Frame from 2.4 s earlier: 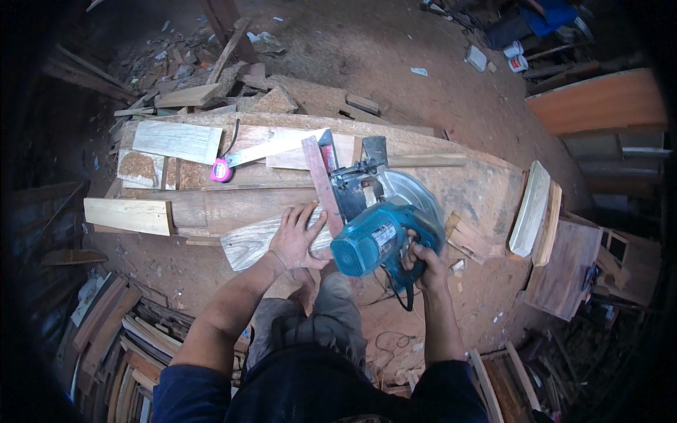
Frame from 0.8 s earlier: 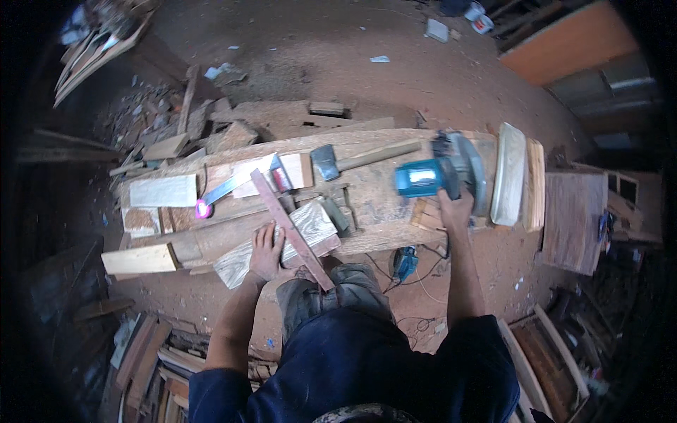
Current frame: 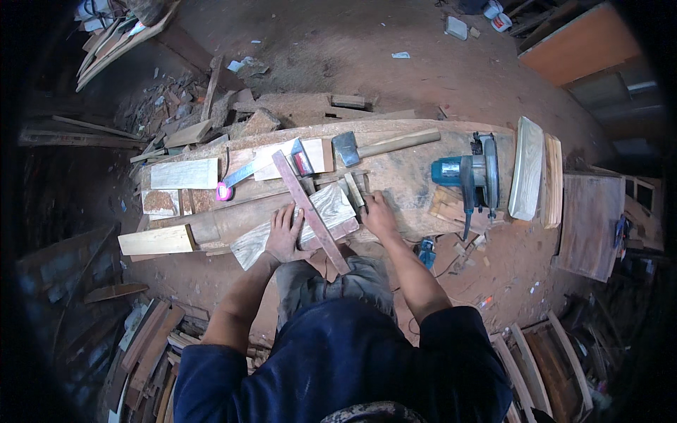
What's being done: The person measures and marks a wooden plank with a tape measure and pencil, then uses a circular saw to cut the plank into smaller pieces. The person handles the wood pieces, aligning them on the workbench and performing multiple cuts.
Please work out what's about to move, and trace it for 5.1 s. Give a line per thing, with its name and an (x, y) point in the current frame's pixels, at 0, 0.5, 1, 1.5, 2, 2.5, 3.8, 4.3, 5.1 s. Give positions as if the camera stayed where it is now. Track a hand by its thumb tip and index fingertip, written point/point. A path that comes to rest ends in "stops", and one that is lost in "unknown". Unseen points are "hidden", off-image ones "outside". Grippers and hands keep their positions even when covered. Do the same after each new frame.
gray wood-grain plank: (294, 225) (312, 222) (303, 221) (263, 179) (232, 165) (253, 198) (175, 200) stops
narrow reddish wood strip: (311, 213) (311, 213) (330, 196) (394, 186) stops
small wood offcut: (354, 191) (418, 193) hidden hidden hidden hidden hidden hidden hidden
long pale cream plank: (156, 241) (156, 241) (156, 241) (156, 241) (156, 241) (156, 241) (153, 241) (155, 244) (170, 236)
left hand: (313, 253)/(302, 209) (317, 246)/(316, 211) (276, 261)/(279, 218) (226, 219)/(252, 212) (185, 311)/(198, 290) unknown
right hand: (364, 211)/(367, 199) (401, 209)/(404, 205) (354, 250)/(369, 238) (261, 209)/(273, 197) (236, 197)/(236, 175) (265, 228)/(255, 206) (221, 214)/(224, 187) (251, 226)/(260, 208) (223, 216)/(228, 210)

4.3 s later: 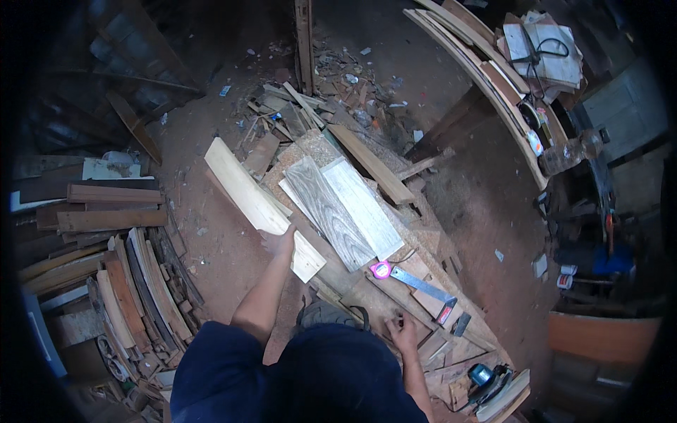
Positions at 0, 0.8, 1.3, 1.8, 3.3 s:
long pale cream plank: (261, 208) (301, 237) (313, 245) (312, 243) (284, 223)
left hand: (295, 226)/(257, 231) (310, 252)/(294, 253) (301, 243)/(308, 247) (301, 245)/(308, 250) (277, 232)/(254, 225)
right hand: (385, 321)/(397, 313) (369, 289)/(371, 285) (381, 300)/(386, 293) (382, 301)/(387, 296) (351, 278)/(356, 273)

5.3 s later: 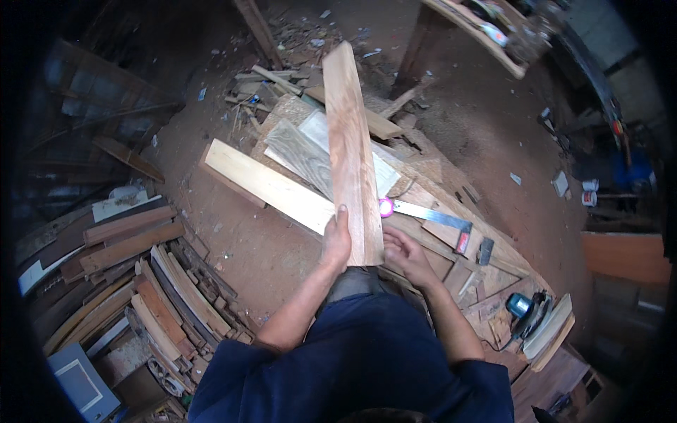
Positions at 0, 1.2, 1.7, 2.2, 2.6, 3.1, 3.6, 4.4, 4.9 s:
pinkish-brown plank: (352, 157) (463, 248) (471, 242) (474, 250) (469, 245) (479, 251) (476, 250) (453, 253) (408, 187)
left hand: (341, 207)/(347, 215) (457, 264)/(471, 271) (471, 256)/(480, 263) (459, 252)/(468, 254) (453, 248)/(464, 249) (460, 253)/(470, 254) (456, 249)/(467, 251) (443, 225)/(453, 236) (398, 184)/(402, 192)
right hand: (384, 249)/(383, 229) (465, 311)/(476, 296) (478, 296)/(487, 283) (487, 296)/(500, 279) (480, 292)/(497, 275) (498, 290)/(503, 277) (497, 289)/(502, 277) (460, 334)/(474, 315) (444, 268)/(451, 262)

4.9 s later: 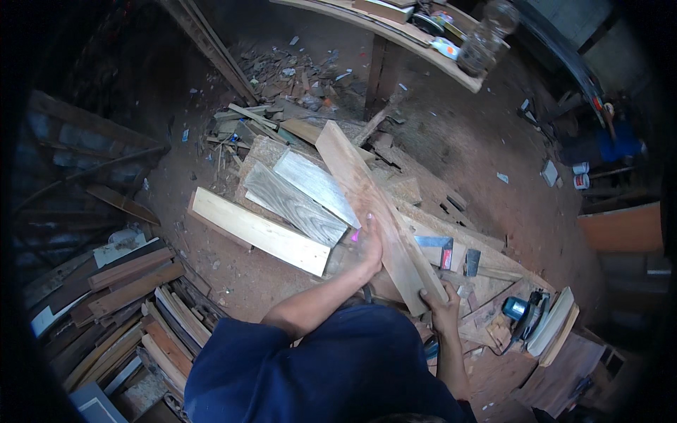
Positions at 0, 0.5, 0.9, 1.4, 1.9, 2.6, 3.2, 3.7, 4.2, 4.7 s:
long pale cream plank: (261, 232) (261, 232) (261, 232) (261, 232) (261, 232) (261, 232) (261, 232) (265, 229) (308, 260) (317, 268)
pinkish-brown plank: (381, 217) (335, 149) (337, 157) stops
long tan plank: (305, 131) (305, 131) (305, 131) (325, 147) (378, 162) (372, 233) (332, 217) (305, 185) (312, 193) (312, 193)
left hand: (370, 215)/(377, 220) (310, 199)/(288, 188) stops
right hand: (421, 292)/(429, 284) (367, 183)/(372, 171) (338, 155)/(341, 154) (355, 172)/(364, 155) (416, 170)/(403, 183) (423, 351)/(424, 318) (383, 319)/(392, 285) (354, 245)/(359, 215) (371, 289)/(384, 272) (405, 325)/(414, 320)

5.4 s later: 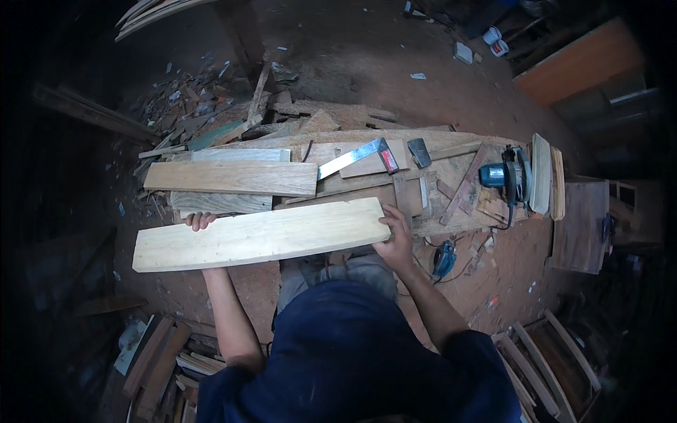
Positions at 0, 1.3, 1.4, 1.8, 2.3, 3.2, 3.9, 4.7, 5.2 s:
long pale cream plank: (261, 235) (278, 234) (277, 234) (281, 229) (278, 232) (301, 228) (301, 222) stops
left hand: (184, 223)/(189, 224) (212, 251)/(229, 239) (213, 250)/(227, 239) (222, 237)/(228, 235) (165, 248)/(188, 232) (215, 255)/(212, 247) (199, 232)/(201, 243) (207, 226)/(204, 237) (207, 225)/(206, 237)
right hand: (372, 234)/(383, 220) (380, 216)/(376, 208) (376, 221)/(374, 209) (373, 219)/(371, 208) (384, 238)/(376, 225) (405, 223)/(406, 206) (391, 207)/(397, 200) (397, 200)/(397, 194) (393, 198)/(392, 194)

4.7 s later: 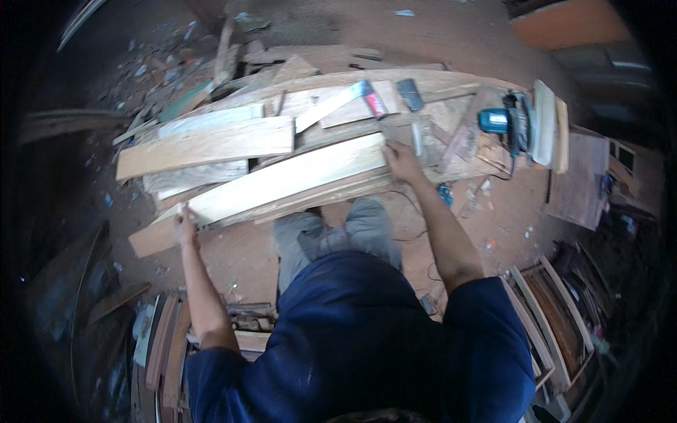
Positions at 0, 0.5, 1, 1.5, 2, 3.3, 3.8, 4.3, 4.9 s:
small pale gray wood block: (417, 139) (417, 139) (417, 139) (417, 139) (417, 139) (452, 125) (452, 113) stops
long pale cream plank: (284, 178) (281, 179) (281, 179) (280, 179) (292, 186) (339, 165) (340, 165) (336, 162) (334, 164)
left hand: (185, 202)/(185, 214) (184, 202)/(187, 214) (183, 202)/(185, 212) (185, 203)/(186, 209) (200, 208)/(197, 214) (340, 189)/(331, 151) (341, 186)/(337, 148) (342, 185)/(335, 145) (337, 187)/(333, 148)
right hand: (386, 148)/(386, 141) (382, 146)/(380, 142) (383, 145)/(381, 142) (384, 147)/(384, 145) (403, 160)/(406, 156) (462, 127)/(466, 126) (425, 143)/(422, 139) stops

